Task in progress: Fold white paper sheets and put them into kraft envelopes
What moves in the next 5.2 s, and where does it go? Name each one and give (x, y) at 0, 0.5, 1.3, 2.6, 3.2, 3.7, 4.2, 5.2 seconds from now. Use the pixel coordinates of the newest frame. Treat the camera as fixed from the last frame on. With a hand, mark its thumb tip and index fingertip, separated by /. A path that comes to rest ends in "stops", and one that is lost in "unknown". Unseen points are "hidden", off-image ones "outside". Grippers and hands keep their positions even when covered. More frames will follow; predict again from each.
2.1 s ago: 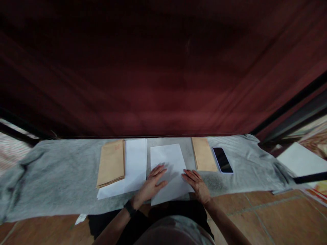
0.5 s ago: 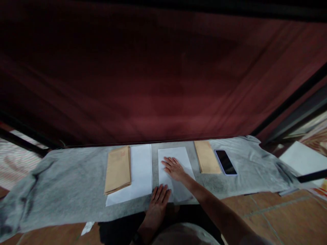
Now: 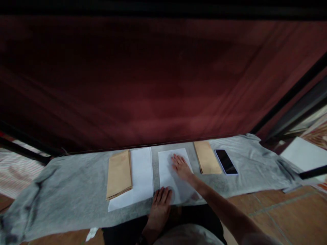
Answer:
left hand: (164, 205)/(172, 192) (167, 206)/(173, 190) (167, 207)/(170, 191) (161, 193)/(162, 196) (158, 175)/(157, 176) (158, 174)/(156, 174) (158, 173)/(156, 173) (171, 175)/(172, 165)
right hand: (174, 166)/(171, 159) (186, 191)/(183, 180) (186, 202)/(183, 185) (195, 187)/(191, 186) (189, 169)/(189, 169) (187, 167)/(189, 164) (176, 174)/(175, 166) (174, 169)/(172, 162)

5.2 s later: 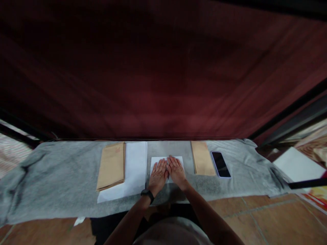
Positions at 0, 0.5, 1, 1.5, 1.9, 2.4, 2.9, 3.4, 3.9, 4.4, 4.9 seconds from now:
left hand: (165, 172)/(167, 163) (164, 165)/(161, 157) (167, 177)/(168, 167) (167, 177)/(168, 167) (168, 171)/(170, 162) (161, 173)/(159, 163) unknown
right hand: (168, 166)/(167, 159) (174, 169)/(176, 160) (171, 169)/(172, 161) (173, 173)/(173, 163) (173, 173)/(175, 164) (173, 173)/(175, 163) (173, 173)/(175, 163) (170, 172)/(171, 162) (176, 177)/(176, 165) (171, 183)/(164, 179) (180, 184)/(173, 183)

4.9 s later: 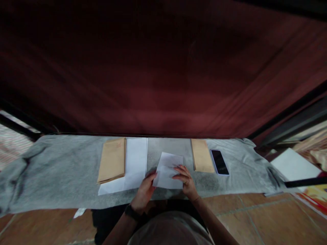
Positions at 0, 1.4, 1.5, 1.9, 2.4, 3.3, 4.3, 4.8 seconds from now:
left hand: (158, 174)/(158, 172) (162, 202)/(164, 182) (158, 201)/(163, 183) (152, 195)/(162, 185) (151, 193)/(161, 185) (155, 186)/(161, 178) (159, 171)/(159, 168) (156, 160)/(159, 155)
right hand: (179, 180)/(173, 178) (178, 192)/(173, 184) (178, 193)/(172, 185) (182, 188)/(175, 183) (182, 186)/(175, 183) (183, 170)/(178, 163) (183, 164)/(181, 162) (182, 172)/(184, 172)

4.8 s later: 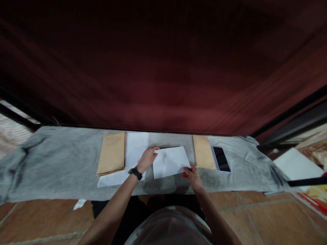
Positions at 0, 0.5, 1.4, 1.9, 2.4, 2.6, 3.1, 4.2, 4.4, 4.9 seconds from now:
left hand: (156, 155)/(160, 150) (174, 176)/(175, 167) (165, 165)/(163, 155) (171, 171)/(171, 160) (166, 165)/(164, 156) (166, 162)/(161, 154) (172, 175)/(171, 164) (158, 177)/(163, 170) (166, 168)/(168, 159) (166, 164)/(162, 155)
right hand: (183, 168)/(185, 167) (185, 171)/(186, 170) (176, 162)/(177, 154) (172, 161)/(172, 154) (174, 162)/(177, 153) (176, 165)/(181, 155) (180, 167)/(183, 158) (172, 167)/(173, 159) (170, 162)/(170, 155) (177, 165)/(182, 155)

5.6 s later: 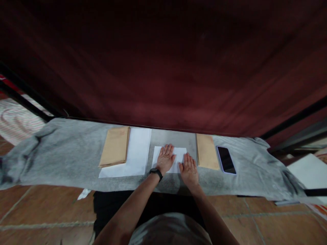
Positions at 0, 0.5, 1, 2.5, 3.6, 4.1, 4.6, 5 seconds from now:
left hand: (175, 156)/(174, 148) (178, 178)/(180, 167) (172, 185)/(172, 171) (175, 175)/(177, 167) (155, 185)/(165, 176) (157, 184)/(165, 176) (158, 176)/(160, 175) (155, 165)/(155, 165)
right hand: (181, 165)/(185, 155) (183, 164)/(184, 155) (184, 166)/(185, 157) (180, 185)/(171, 179) (170, 176)/(165, 170) (170, 155)/(168, 148) (181, 178)/(176, 175) (179, 165)/(178, 168)

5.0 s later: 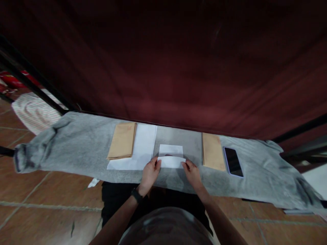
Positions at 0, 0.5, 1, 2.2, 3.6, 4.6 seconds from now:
left hand: (160, 161)/(160, 161) (161, 152)/(159, 152) (161, 148)/(159, 149) (170, 154)/(170, 149) (169, 157)/(166, 148) (173, 162)/(170, 152)
right hand: (183, 163)/(182, 166) (181, 155)/(183, 156) (181, 151)/(184, 151) (173, 158)/(174, 149) (180, 160)/(180, 151) (179, 160)/(180, 152)

